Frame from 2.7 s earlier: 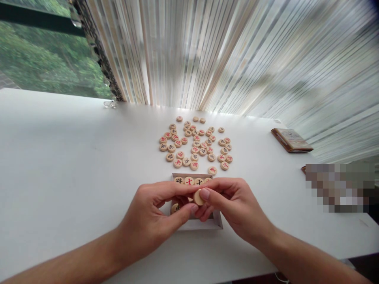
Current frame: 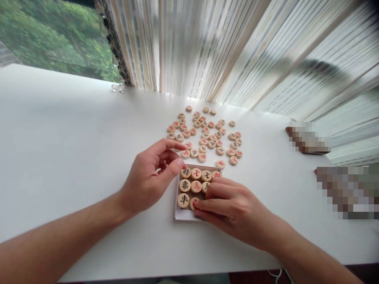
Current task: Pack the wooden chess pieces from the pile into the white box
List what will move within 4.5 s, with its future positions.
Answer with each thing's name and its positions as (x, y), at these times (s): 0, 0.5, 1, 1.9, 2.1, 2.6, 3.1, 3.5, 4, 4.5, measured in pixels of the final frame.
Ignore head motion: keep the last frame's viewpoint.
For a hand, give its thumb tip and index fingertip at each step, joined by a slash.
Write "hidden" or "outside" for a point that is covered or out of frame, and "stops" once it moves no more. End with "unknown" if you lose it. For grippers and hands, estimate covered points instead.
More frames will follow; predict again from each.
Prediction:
wooden chess piece with red character: (188, 146) (188, 146) (188, 146) (192, 151) (193, 152) (208, 126) (214, 143) (223, 167) stops
left hand: (185, 158)/(185, 151) (176, 146)/(176, 140) (165, 126)/(167, 128) (194, 151)/(191, 152) (193, 153)/(193, 155) (209, 129)/(204, 127) (223, 147)/(221, 147) (227, 173)/(221, 168) (223, 174)/(219, 169) (216, 177)/(218, 173)
right hand: (196, 209)/(196, 212) (193, 207)/(196, 210) (198, 201)/(200, 208) (204, 187)/(211, 200) (203, 189)/(210, 202) (205, 187)/(209, 200) (226, 161)/(218, 153) (220, 169)/(218, 166) (219, 171)/(219, 167) (218, 175)/(222, 169)

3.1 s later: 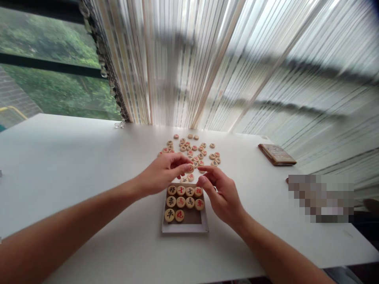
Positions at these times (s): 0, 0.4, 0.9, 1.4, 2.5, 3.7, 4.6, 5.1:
wooden chess piece with red character: (189, 164) (190, 180) (187, 179) (187, 179) (186, 178) (191, 186) (188, 186) (188, 187)
left hand: (195, 167)/(196, 167) (196, 186)/(194, 183) (192, 187)/(191, 184) (190, 190)/(192, 186) (193, 191)/(196, 178) (191, 199)/(198, 187) (193, 198)/(193, 193) (193, 200)/(196, 196)
right hand: (199, 177)/(195, 172) (190, 183)/(192, 182) (192, 185)/(192, 182) (190, 187)/(192, 183) (188, 194)/(189, 179) (187, 201)/(195, 189) (186, 204)/(193, 189) (186, 199)/(194, 191)

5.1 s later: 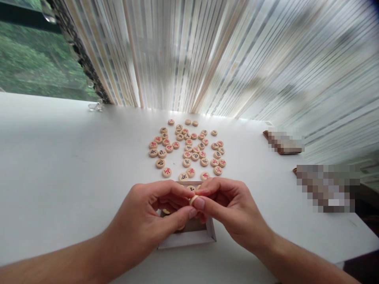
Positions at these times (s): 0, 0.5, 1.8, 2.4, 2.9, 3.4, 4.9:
wooden chess piece with red character: (195, 201) (195, 196) (193, 194) (194, 192) (195, 192) (194, 192) (197, 211)
left hand: (200, 212)/(203, 204) (200, 201)/(199, 191) (196, 205)/(198, 186) (199, 199)/(199, 186) (197, 203)/(196, 186) (195, 200)/(196, 185) (200, 220)/(209, 207)
right hand: (191, 216)/(200, 201) (191, 219)/(196, 188) (192, 207)/(194, 184) (192, 206)/(195, 184) (190, 214)/(195, 183) (189, 214)/(194, 185) (199, 203)/(200, 216)

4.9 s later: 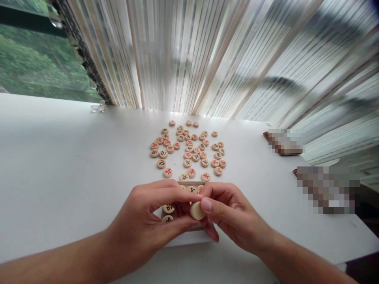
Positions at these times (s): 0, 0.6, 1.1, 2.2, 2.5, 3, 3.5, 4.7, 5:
wooden chess piece with red character: (198, 210) (201, 214) (199, 214) (199, 198) (198, 198) (198, 202) (191, 212) (181, 223) (180, 223)
left hand: (201, 219)/(210, 206) (201, 217)/(207, 216) (206, 222)/(211, 217) (197, 204)/(204, 196) (198, 205)/(201, 198) (183, 204)/(197, 206) (170, 180)/(183, 180) (170, 180)/(182, 181) (169, 178)/(180, 178)
right hand: (200, 202)/(201, 215) (183, 249)/(200, 220) (193, 220)/(201, 219) (195, 209)/(201, 205) (194, 211)/(195, 201) (194, 213)/(192, 196) (192, 218)/(190, 210) (185, 227)/(181, 229) (192, 211)/(191, 213)

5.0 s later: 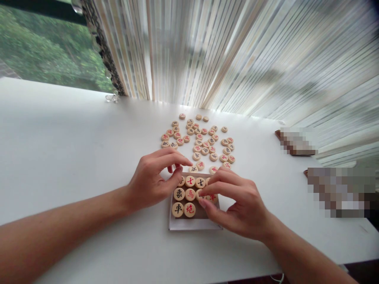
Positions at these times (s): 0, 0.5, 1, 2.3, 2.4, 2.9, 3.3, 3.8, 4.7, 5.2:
left hand: (180, 168)/(191, 168) (171, 145)/(178, 143) (159, 124)/(162, 121) (164, 135)/(171, 136) (164, 135)/(171, 137) (161, 132)/(166, 131) (162, 133)/(164, 133) (167, 137)/(168, 135) (177, 148)/(175, 145) (176, 150)/(174, 147)
right hand: (201, 199)/(200, 200) (219, 160)/(218, 169) (225, 118)/(218, 130) (218, 118)/(209, 136) stops

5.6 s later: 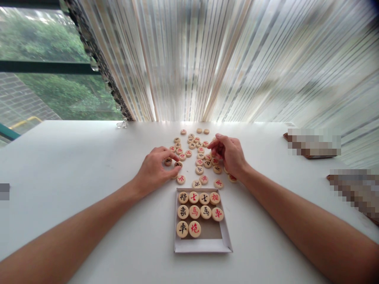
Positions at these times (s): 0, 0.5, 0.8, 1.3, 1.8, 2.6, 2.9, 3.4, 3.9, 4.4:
wooden chess piece with black character: (178, 164) (180, 157) (183, 161) (186, 164) (185, 164) (185, 163) (185, 162) (186, 162) (186, 163) (188, 165)
left hand: (179, 167)/(179, 162) (181, 159)/(181, 155) (187, 163)/(186, 153) (190, 170)/(189, 160) (190, 168)/(188, 160) (188, 165)/(187, 159) (187, 164)/(187, 154) (188, 168)/(189, 157) (189, 172)/(186, 161) (192, 171)/(191, 162)
right hand: (214, 133)/(212, 149) (216, 132)/(210, 147) (219, 131)/(212, 148) (186, 160)/(190, 166) (183, 168)/(184, 163) (185, 166)/(185, 161) (187, 163)/(185, 157) (187, 165)/(183, 158) (185, 172)/(183, 161) (185, 171)/(187, 163)

